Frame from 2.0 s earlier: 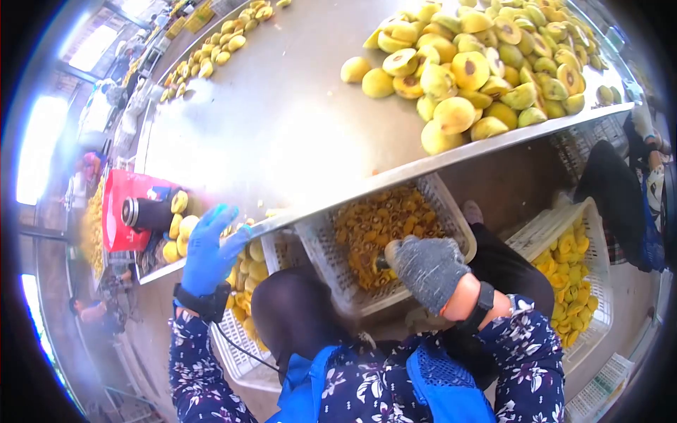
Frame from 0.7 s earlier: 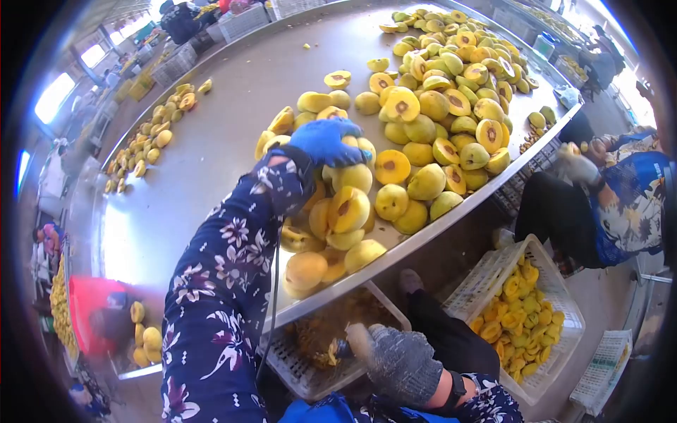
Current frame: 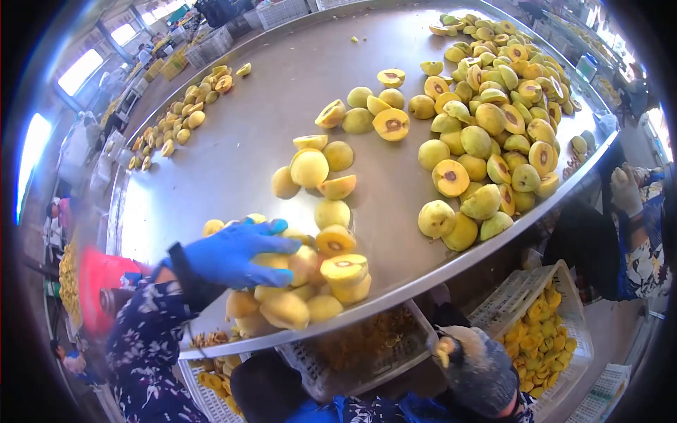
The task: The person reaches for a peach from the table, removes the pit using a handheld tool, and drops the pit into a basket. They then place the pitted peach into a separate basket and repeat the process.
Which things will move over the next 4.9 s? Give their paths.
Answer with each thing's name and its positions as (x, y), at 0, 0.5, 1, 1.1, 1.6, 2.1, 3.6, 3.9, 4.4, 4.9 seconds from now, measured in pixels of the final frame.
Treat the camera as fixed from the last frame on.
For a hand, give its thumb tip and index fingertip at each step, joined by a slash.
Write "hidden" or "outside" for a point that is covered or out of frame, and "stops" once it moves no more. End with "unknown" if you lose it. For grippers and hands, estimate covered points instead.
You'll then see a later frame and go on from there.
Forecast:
black-handled pitting knife: (445, 350) (511, 316) (489, 322) (475, 329) (446, 342) (432, 342) (284, 357) (287, 349) (282, 358) (302, 356)
bunch of peach halves: (307, 249) (358, 203) (332, 212) (322, 233) (292, 237) stops
yellow peach half: (391, 77) (395, 75) (389, 109) (379, 133) (330, 127) (348, 158) (254, 354) (255, 343) (280, 365) (263, 348)
left hand: (282, 274)/(291, 240) (403, 82)/(390, 53) (385, 138)/(395, 103) (373, 165)/(391, 128) (329, 129)/(328, 103) (350, 158)/(351, 135) (225, 342)/(243, 330) (216, 333)/(243, 314) (262, 353)/(272, 332) (235, 341)/(253, 320)
right hand: (436, 359)/(443, 336) (489, 313)/(495, 293) (471, 323)/(480, 294) (459, 336)/(469, 304) (426, 356)/(433, 328) (421, 358)/(428, 339) (274, 379)/(282, 351) (285, 369)/(287, 350) (288, 367)/(281, 352) (291, 376)/(300, 358)

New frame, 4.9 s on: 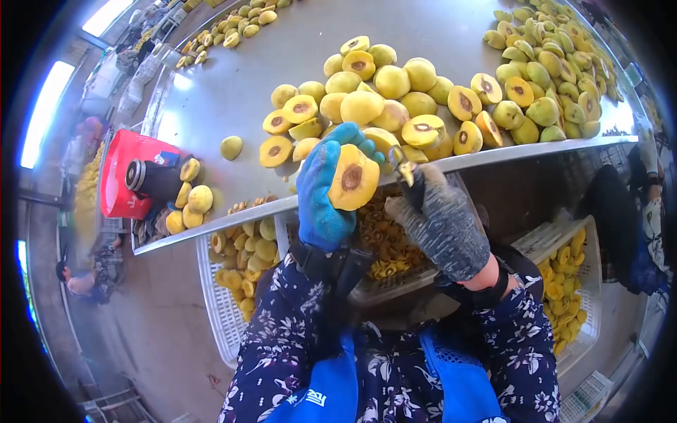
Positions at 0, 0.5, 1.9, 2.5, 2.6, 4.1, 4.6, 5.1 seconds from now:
black-handled pitting knife: (408, 177) (379, 200) (378, 230) (378, 238) (378, 242) (401, 241) (383, 230) (376, 198)
yellow peach half: (352, 178) (364, 188) (375, 206) (366, 217) (365, 220) (267, 250) hidden hidden
yellow peach half: (306, 149) (306, 149) (306, 149) (306, 149) (306, 149) (306, 149) (315, 143) (349, 175)
left hand: (334, 151)/(356, 135) (342, 165)/(361, 144) (368, 182)/(394, 168) (385, 193)/(399, 193) (391, 202)/(403, 202) (271, 229)/(274, 210) (315, 157)/(321, 130) (337, 168)/(342, 149)
right hand: (389, 203)/(402, 182) (375, 220)/(382, 201) (367, 262)/(371, 227) (368, 271)/(369, 240) (369, 273)/(369, 243) (398, 263)/(404, 237) (379, 252)/(389, 234) (369, 222)/(374, 189)

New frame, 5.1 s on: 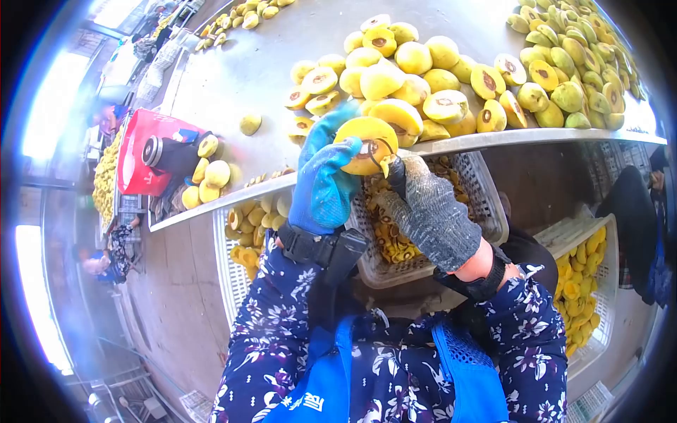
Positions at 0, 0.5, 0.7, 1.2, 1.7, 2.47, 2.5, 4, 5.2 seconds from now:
black-handled pitting knife: (394, 170) (389, 174) (385, 175) (380, 187) (411, 153) (395, 154) (394, 157) (393, 199) (385, 225)
yellow peach half: (366, 146) (370, 157) (370, 158) (370, 168) (367, 161) (359, 163) (359, 163) (386, 176) (393, 196)
left hand: (351, 136)/(358, 118) (363, 136)/(381, 127) (353, 130)/(376, 119) (353, 139)/(375, 133) (344, 129)/(366, 116) (325, 128)/(365, 120) (320, 127)/(362, 121) (372, 143)/(394, 137) (393, 172)/(419, 175)
right hand: (385, 195)/(391, 161) (386, 193)/(394, 176) (384, 196)/(392, 178) (370, 212)/(377, 188) (396, 173)/(404, 150) (367, 185)/(383, 146) (369, 190)/(384, 149) (375, 230)/(385, 194) (384, 265)/(377, 259)

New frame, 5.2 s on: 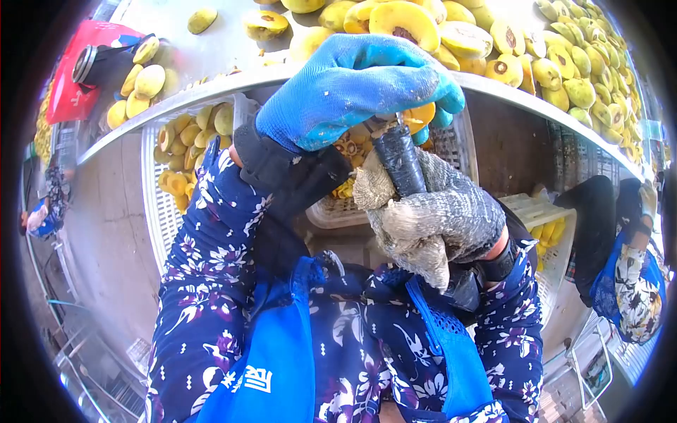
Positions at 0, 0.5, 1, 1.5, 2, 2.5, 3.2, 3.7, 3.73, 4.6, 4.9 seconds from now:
black-handled pitting knife: (398, 153) (388, 130) (394, 156) (387, 128) (406, 98) (397, 99) (378, 120) (381, 137) (382, 139) (371, 120) (395, 133)
yellow peach half: (410, 114) (381, 97) hidden hidden hidden hidden hidden hidden hidden hidden hidden
yellow peach half: (311, 44) (311, 44) (311, 44) (330, 11) (414, 34) (475, 53) (496, 92) (500, 109) (491, 110) (489, 98) (391, 74)
left hand: (430, 80)/(447, 99) (378, 39)/(416, 65) (231, 90)/(238, 59) (317, 16)/(323, 6) (337, 3)/(386, 20) (371, 20)/(406, 25) (375, 40)/(403, 41) (405, 61)/(418, 66) (403, 60)/(417, 70) (399, 58)/(402, 51) (413, 74)/(405, 54)
right hand: (396, 219)/(370, 203) (406, 160)/(403, 137) (419, 158)/(418, 156) (391, 155)/(396, 137) (392, 117)/(404, 96) (387, 122)/(400, 100) (359, 144)/(380, 127) (361, 171)/(375, 125) (362, 176)/(373, 132) (357, 154)/(374, 120) (354, 160)/(359, 112)

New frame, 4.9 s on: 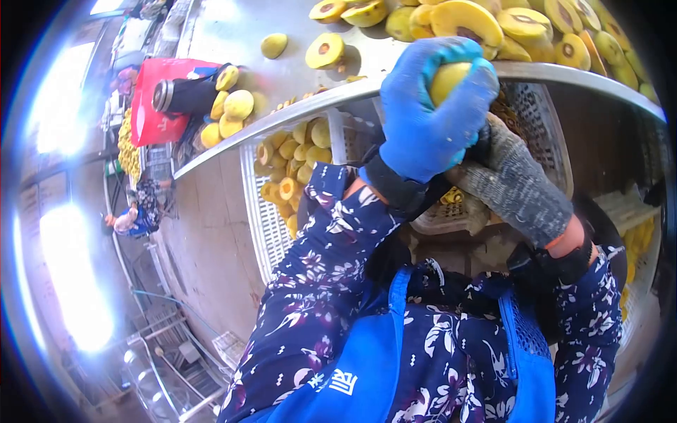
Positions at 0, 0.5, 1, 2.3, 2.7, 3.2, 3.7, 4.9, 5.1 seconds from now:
black-handled pitting knife: (481, 137) (464, 128) (465, 140) (510, 226) (502, 189) (502, 160) (472, 169) (466, 106) (461, 106)
yellow peach half: (453, 85) (451, 81) (478, 113) (500, 136) (497, 122) (444, 104) hidden hidden hidden
yellow peach half: (325, 51) (325, 51) (325, 51) (325, 51) (325, 51) (325, 51) (325, 51) (432, 76) (436, 78)
left hand: (482, 76)/(470, 56) (465, 63)/(461, 53) (466, 70)/(471, 65) (535, 165)/(554, 144) (515, 93)/(533, 100) (432, 76)/(440, 69) (296, 62)/(276, 49) (390, 21)/(442, 25) (397, 25)/(447, 26)
right hand: (445, 168)/(444, 119) (447, 158)/(456, 122) (449, 188)/(451, 156) (512, 297)/(490, 281) (485, 265)/(482, 243) (507, 167)/(512, 147) (490, 174)/(491, 171) (458, 128)/(468, 109) (456, 129)/(466, 110)

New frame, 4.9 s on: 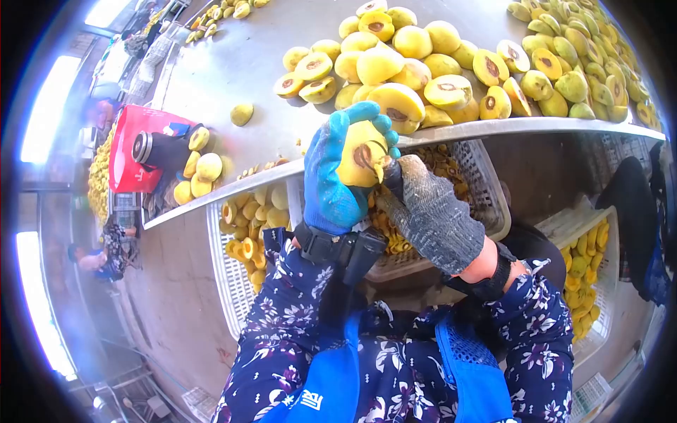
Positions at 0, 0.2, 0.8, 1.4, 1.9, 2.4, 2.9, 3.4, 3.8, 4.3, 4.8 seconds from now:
black-handled pitting knife: (390, 173) (387, 174) (384, 181) (386, 183) (387, 185) (389, 186) (395, 208) (401, 234) (413, 254) (408, 218) (424, 217)
yellow peach half: (362, 154) (365, 155) (376, 166) (374, 168) (376, 169) (378, 172) (390, 182) (391, 192) (392, 196) (402, 184) hidden
left hand: (329, 116)/(371, 110) (333, 121)/(373, 112) (351, 132)/(378, 118) (340, 135)/(373, 118) (340, 135)/(373, 118) (352, 142)/(376, 123) (383, 141)/(408, 140) (418, 192)/(424, 186) (422, 204)/(437, 196) (401, 144)/(423, 150) (260, 202)/(247, 183)
right hand: (383, 192)/(393, 175) (383, 193)/(392, 176) (383, 204)/(387, 185) (388, 198)/(388, 186) (381, 205)/(390, 188) (378, 204)/(387, 187) (379, 242)/(386, 209) (386, 263)/(385, 241) (407, 292)/(405, 294) (400, 237)/(404, 216) (446, 218)/(445, 215)

